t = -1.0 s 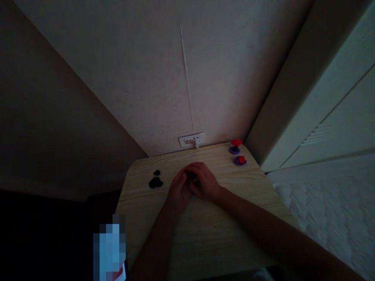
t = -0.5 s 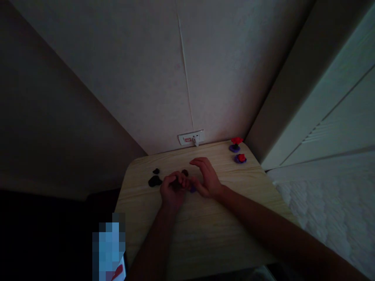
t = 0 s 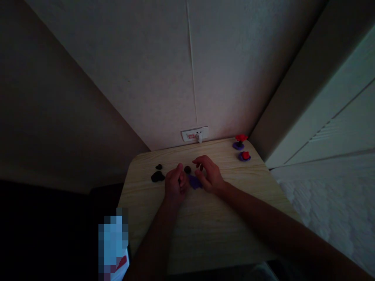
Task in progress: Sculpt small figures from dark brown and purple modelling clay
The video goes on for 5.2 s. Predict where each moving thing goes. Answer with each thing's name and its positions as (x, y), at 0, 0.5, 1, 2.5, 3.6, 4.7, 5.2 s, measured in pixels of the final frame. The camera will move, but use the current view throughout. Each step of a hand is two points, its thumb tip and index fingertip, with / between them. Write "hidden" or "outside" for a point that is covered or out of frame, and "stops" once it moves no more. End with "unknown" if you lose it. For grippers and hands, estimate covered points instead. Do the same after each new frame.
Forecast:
dark brown clay lump: (184, 179) (188, 178) (192, 173) (190, 172) (189, 174) (181, 165) (187, 171)
left hand: (182, 163)/(181, 179) (176, 166)/(189, 162) (186, 168)/(187, 175) (182, 168)/(187, 173) (182, 163)/(188, 172) (175, 164)/(180, 166) (180, 165)/(185, 174)
right hand: (197, 171)/(192, 165) (185, 188)/(184, 172) (190, 181)/(187, 168) (186, 180)/(185, 168) (190, 181)/(187, 168) (204, 163)/(196, 165) (196, 169)/(193, 163)

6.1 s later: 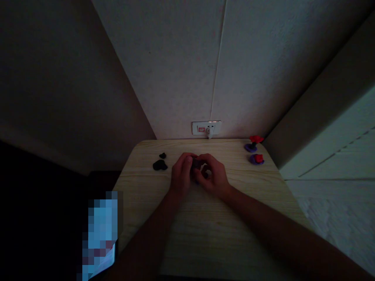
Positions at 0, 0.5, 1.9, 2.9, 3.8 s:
dark brown clay lump: (196, 165) (194, 167) (193, 164) (188, 164) (177, 164)
dark brown clay piece: hidden hidden hidden (202, 165) (213, 161)
left hand: (192, 156)/(197, 159) (190, 155)/(188, 168) (188, 155)/(186, 168) (181, 151)/(185, 160) (172, 154)/(178, 160)
right hand: (195, 171)/(196, 162) (191, 174)/(190, 165) (192, 168)/(191, 168) (194, 167)/(194, 164) (203, 158)/(204, 157)

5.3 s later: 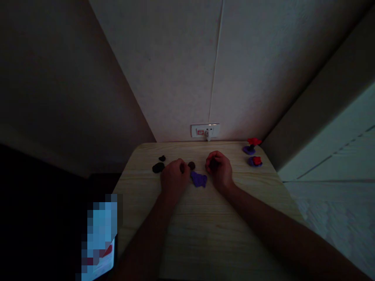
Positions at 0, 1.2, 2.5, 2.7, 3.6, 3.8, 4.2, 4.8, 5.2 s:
dark brown clay lump: (182, 168) (175, 176) stops
dark brown clay piece: (214, 164) (201, 166) (209, 168) (207, 166) (213, 175) (212, 177) (212, 177) (213, 178) (208, 170)
left hand: (185, 165)/(185, 170) (207, 168)/(205, 160) (211, 172)/(202, 160) (212, 171)/(206, 168) (213, 173)/(209, 173) (212, 172)/(210, 173) (210, 170)/(210, 173) (210, 171)/(210, 176) (213, 170)/(208, 168)
right hand: (215, 159)/(211, 159) (207, 166)/(201, 155) (212, 169)/(213, 166) (212, 172)/(214, 167) (213, 173)/(212, 172) (212, 172)/(212, 175) (212, 173)/(212, 168) (214, 168)/(211, 174) (210, 176)/(213, 171)

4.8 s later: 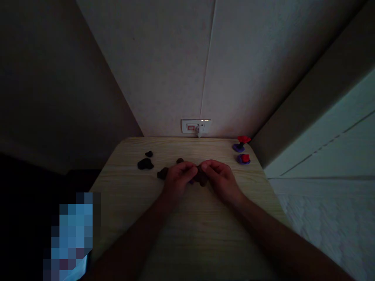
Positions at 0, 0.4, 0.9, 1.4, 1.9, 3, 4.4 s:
dark brown clay piece: (200, 176) (196, 167) (196, 172) (199, 173) (196, 164) (195, 163) (198, 168)
left hand: (198, 168)/(198, 173) (201, 168)/(197, 165) (198, 170)/(197, 175) (204, 175)/(193, 163) (199, 168)/(193, 160) (201, 172)/(195, 159) (196, 166)/(194, 163)
right hand: (202, 165)/(199, 172) (198, 173)/(201, 169) (200, 170)/(200, 172) (202, 168)/(200, 173) (196, 176)/(199, 176) (199, 170)/(199, 173) (205, 167)/(206, 171)

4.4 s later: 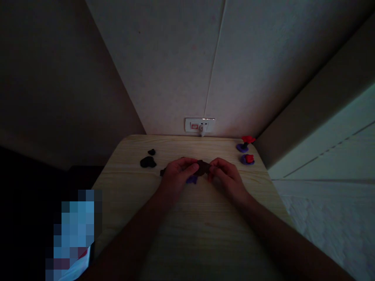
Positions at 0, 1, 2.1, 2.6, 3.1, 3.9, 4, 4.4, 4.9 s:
dark brown clay piece: (202, 167) (207, 170) (206, 171) (210, 176) hidden hidden hidden hidden hidden
left hand: (200, 166)/(198, 162) (207, 174)/(206, 161) (206, 174)/(203, 169) (208, 178)/(206, 174) (203, 178)/(208, 182) (207, 183)/(210, 191) stops
right hand: (209, 167)/(211, 171) (206, 178)/(204, 178) (207, 171)/(204, 170) (201, 186)/(199, 168) (214, 164)/(209, 164) (209, 160)/(205, 166) (209, 160)/(205, 164) (213, 155)/(214, 175) (212, 158)/(217, 175)

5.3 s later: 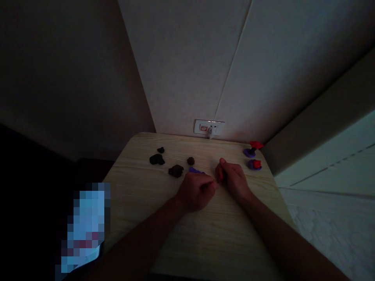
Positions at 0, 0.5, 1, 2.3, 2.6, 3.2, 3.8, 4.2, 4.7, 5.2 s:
dark brown clay lump: (176, 171) (176, 171) (176, 171) (176, 171) (176, 171) (176, 171) (193, 169) (198, 172) (202, 169) (204, 169)
dark brown clay piece: hidden hidden (230, 172) hidden hidden (216, 177) (224, 174) stops

